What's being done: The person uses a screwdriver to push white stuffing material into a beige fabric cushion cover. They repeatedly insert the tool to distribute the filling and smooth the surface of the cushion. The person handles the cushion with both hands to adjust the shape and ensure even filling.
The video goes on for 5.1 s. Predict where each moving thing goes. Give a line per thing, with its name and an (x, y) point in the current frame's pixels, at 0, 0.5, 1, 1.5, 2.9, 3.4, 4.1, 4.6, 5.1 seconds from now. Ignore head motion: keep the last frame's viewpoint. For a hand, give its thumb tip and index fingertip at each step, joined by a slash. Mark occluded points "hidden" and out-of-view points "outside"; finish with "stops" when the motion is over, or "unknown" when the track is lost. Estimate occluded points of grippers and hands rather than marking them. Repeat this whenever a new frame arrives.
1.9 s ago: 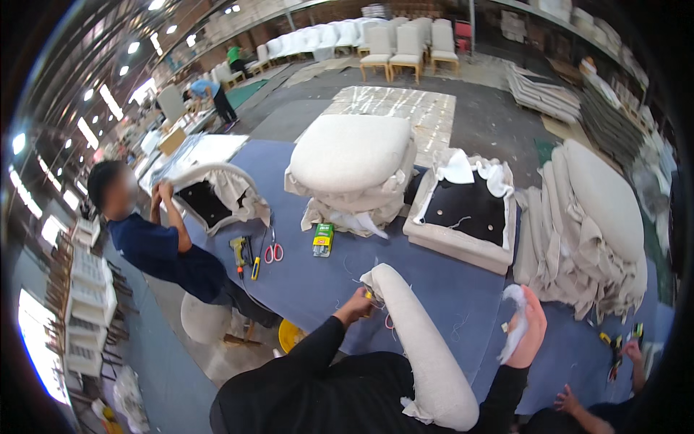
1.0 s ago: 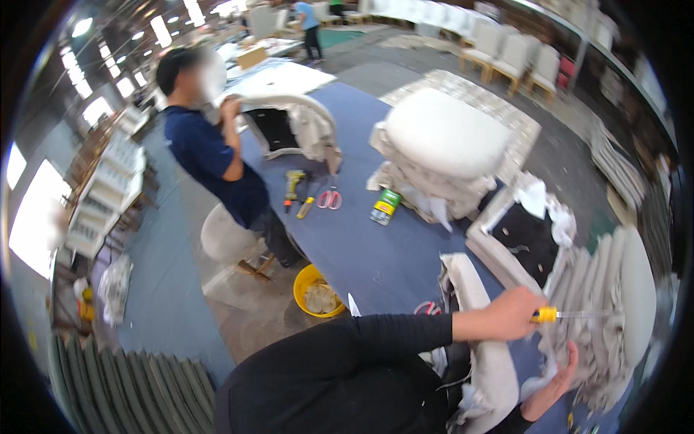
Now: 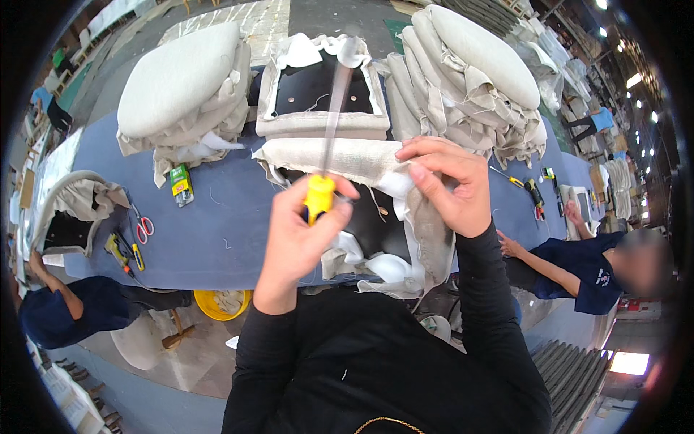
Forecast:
yellow-handled screwdriver: (324, 174) (436, 176) (328, 224) (436, 167) (383, 200) (352, 240) (353, 236) (352, 243) (358, 245)
beige fabric seat cushion: (363, 206) (345, 203) (378, 201) (394, 245) (349, 194) (363, 191) (358, 184) (357, 185) (357, 191)
wad of white stuffing: (416, 218) (386, 232) (361, 244) (455, 198) (453, 179) (459, 174) hidden hidden hidden
left hand: (345, 206)/(346, 200) (440, 201)/(424, 201) (351, 244)/(346, 245) (439, 191)/(425, 180) (391, 218)/(379, 203) (350, 253)/(347, 240) (356, 247)/(351, 229) (354, 253)/(350, 238) (360, 254)/(355, 238)
right hand: (411, 175)/(409, 166) (440, 172)/(433, 169) (466, 166)/(457, 165) (448, 186)/(436, 168) (417, 180)/(426, 171) (424, 172)/(432, 162) (422, 185)/(422, 170) (430, 163)/(426, 151) (433, 185)/(431, 164)

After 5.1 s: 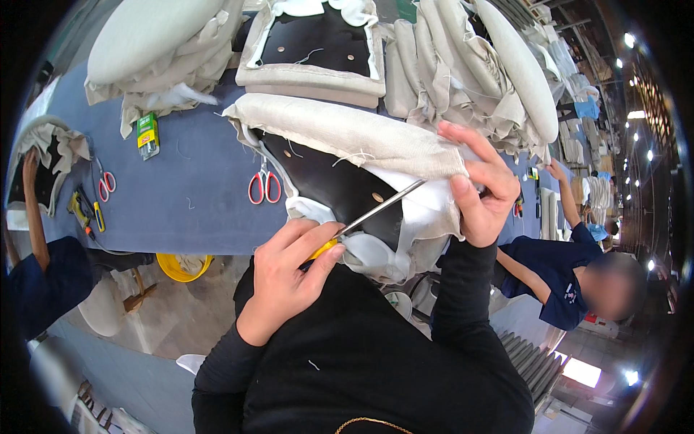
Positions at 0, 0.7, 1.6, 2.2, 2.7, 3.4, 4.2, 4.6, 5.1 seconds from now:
yellow-handled screwdriver: (339, 235) (271, 310) (264, 331) (245, 328) (256, 315) (237, 301) (270, 284) (370, 152) (402, 120)
beige fabric seat cushion: (349, 174) (318, 225) (298, 237) (303, 232) (301, 221) (297, 224) (279, 222) (304, 249) (304, 249)
wad of white stuffing: hidden hidden hidden (426, 282) (423, 269) (426, 268) (416, 243) (466, 216) (429, 158)
left hand: (341, 246)/(338, 227) (270, 324)/(266, 294) (270, 346)/(261, 319) (249, 340)/(242, 317) (260, 329)/(254, 301) (242, 316)/(232, 289) (317, 368)/(244, 260) (386, 193)/(392, 165) (438, 148)/(416, 150)
right hand: (444, 184)/(445, 157) (382, 307)/(383, 232) (378, 329)/(368, 261) (382, 322)/(396, 272) (381, 305)/(394, 288) (383, 308)/(401, 288) (384, 286)/(397, 218) (450, 233)/(445, 180) (441, 174)/(444, 148)

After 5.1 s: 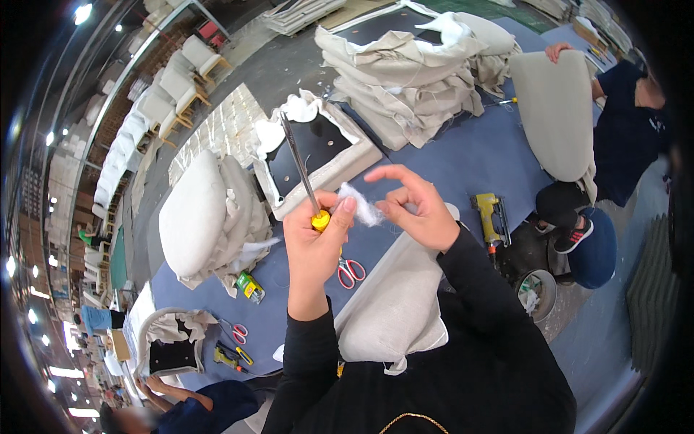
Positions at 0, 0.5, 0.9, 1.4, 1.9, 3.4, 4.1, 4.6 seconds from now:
yellow-handled screwdriver: (316, 208) (276, 223) (291, 213) (259, 218) (370, 166) (377, 242) (383, 249) (407, 275)
beige fabric seat cushion: (396, 304) (396, 304) (396, 304) (396, 304) (396, 304) (336, 249) (365, 235) (343, 248)
wad of white stuffing: (360, 205) (393, 188) (331, 184) (386, 181) (368, 191) (359, 257) (370, 253) (374, 288)
left hand: (351, 199)/(348, 209) (289, 199)/(293, 213) (315, 199)/(313, 189) (279, 196)/(279, 189) (329, 218)/(323, 200) (294, 223)/(295, 236) (334, 234)/(330, 237) (297, 229)/(297, 231)
right hand: (381, 204)/(371, 185) (394, 162)/(382, 160) (338, 182)/(334, 179) (397, 151)/(380, 133) (366, 162)/(360, 166) (357, 252)/(349, 256) (340, 258)/(354, 271) (378, 305)/(379, 308)

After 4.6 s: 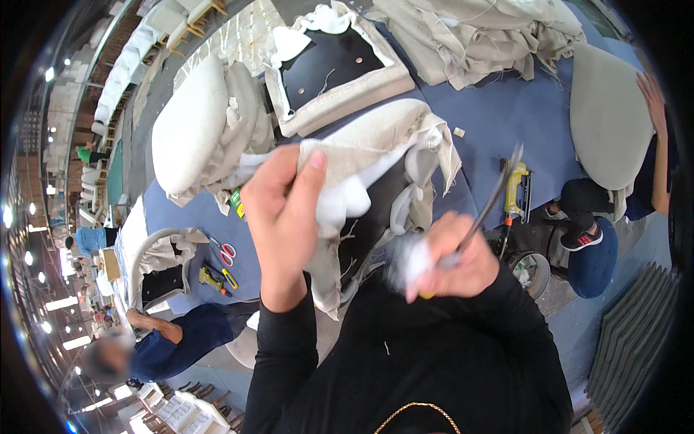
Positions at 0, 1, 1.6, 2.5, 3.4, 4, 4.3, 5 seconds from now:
yellow-handled screwdriver: (455, 258) (462, 190) (472, 82) (397, 208) (412, 266) (390, 237) (380, 236) (393, 229)
beige fabric seat cushion: (369, 190) (381, 294) (401, 233) (373, 171) (348, 182) (351, 189) (359, 188) (355, 193)
wad of white stuffing: (411, 264) (364, 193) (405, 54) (357, 213) (401, 286) hidden hidden hidden
left hand: (319, 161)/(318, 162) (350, 199)/(359, 198) (408, 277)/(405, 246) (314, 131)/(316, 142) (298, 171)/(281, 156) (294, 180)/(283, 173) (297, 193)/(288, 183) (285, 190)/(285, 184)
right hand: (414, 289)/(410, 290) (410, 176)/(400, 164) (417, 63)/(426, 72) (367, 199)/(359, 206) (412, 292)/(399, 272) (389, 251)/(391, 233) (380, 247)/(381, 231) (394, 242)/(396, 222)

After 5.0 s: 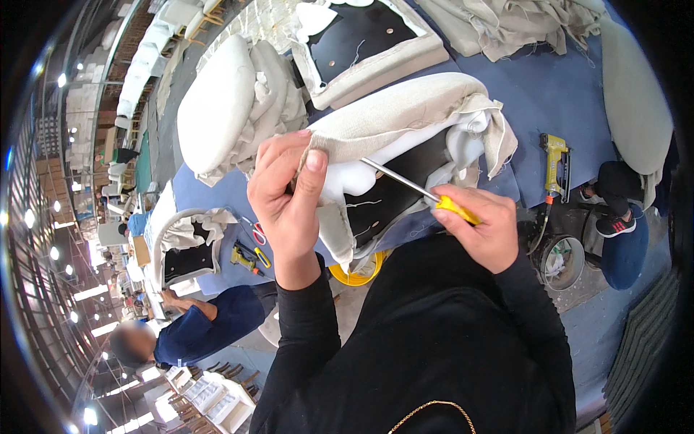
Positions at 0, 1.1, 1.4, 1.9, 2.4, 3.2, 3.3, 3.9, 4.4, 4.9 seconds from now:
yellow-handled screwdriver: (437, 200) (484, 252) (522, 277) (534, 287) (531, 295) (542, 299) (541, 295) (525, 285) stops
beige fabric seat cushion: (396, 157) (398, 202) (411, 221) (417, 219) (419, 218) (423, 212) (421, 209) (426, 209) (423, 215) (428, 214)
left hand: (318, 154)/(318, 150) (381, 277)/(357, 177) (411, 303)/(408, 209) (421, 305)/(421, 209) (426, 303)/(426, 215) (427, 294)/(422, 212) (425, 293)/(417, 228) (410, 286)/(381, 259) (416, 296)/(383, 267) (419, 294)/(384, 265)
right hand: (438, 213)/(440, 191) (484, 268)/(479, 239) (511, 298)/(509, 262) (528, 311)/(521, 269) (533, 314)/(519, 281) (540, 318)/(527, 285) (543, 313)/(528, 282) (528, 300)/(514, 275) stops

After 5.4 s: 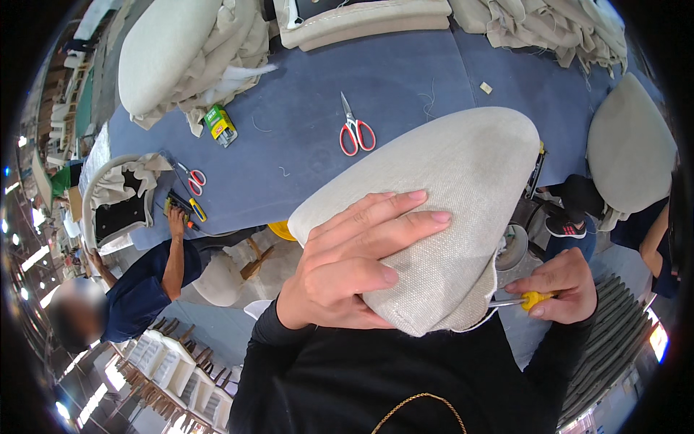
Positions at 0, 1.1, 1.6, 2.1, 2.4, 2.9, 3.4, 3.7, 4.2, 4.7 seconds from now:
yellow-handled screwdriver: (523, 301) (509, 299) (556, 283) (578, 96) (587, 77) (544, 67) (581, 60) (558, 37) (612, 119) (540, 156)
beige fabric seat cushion: (432, 212) (436, 213) (435, 210) (475, 239) (475, 239) (475, 239) (475, 239) (475, 239) (460, 131) (466, 138)
wad of white stuffing: hidden hidden hidden (550, 128) (543, 128) (494, 80) (552, 102) (509, 44) (574, 135) (484, 155)
left hand: (429, 321)/(389, 269) (416, 305)/(389, 285) (427, 318)/(397, 276) (537, 162)/(536, 115) (527, 145)/(520, 135) (491, 90)/(481, 73) (454, 109)/(453, 119) (451, 357)/(494, 298) (425, 185)/(440, 117) (428, 88)/(403, 78)
right hand: (529, 316)/(512, 287) (511, 316)/(495, 282) (551, 302)/(532, 276) (580, 130)/(519, 80) (550, 74)/(539, 55) (516, 68)/(514, 78) (570, 82)/(545, 55) (518, 38)/(522, 29) (596, 129)/(581, 91) (490, 170)/(500, 161)

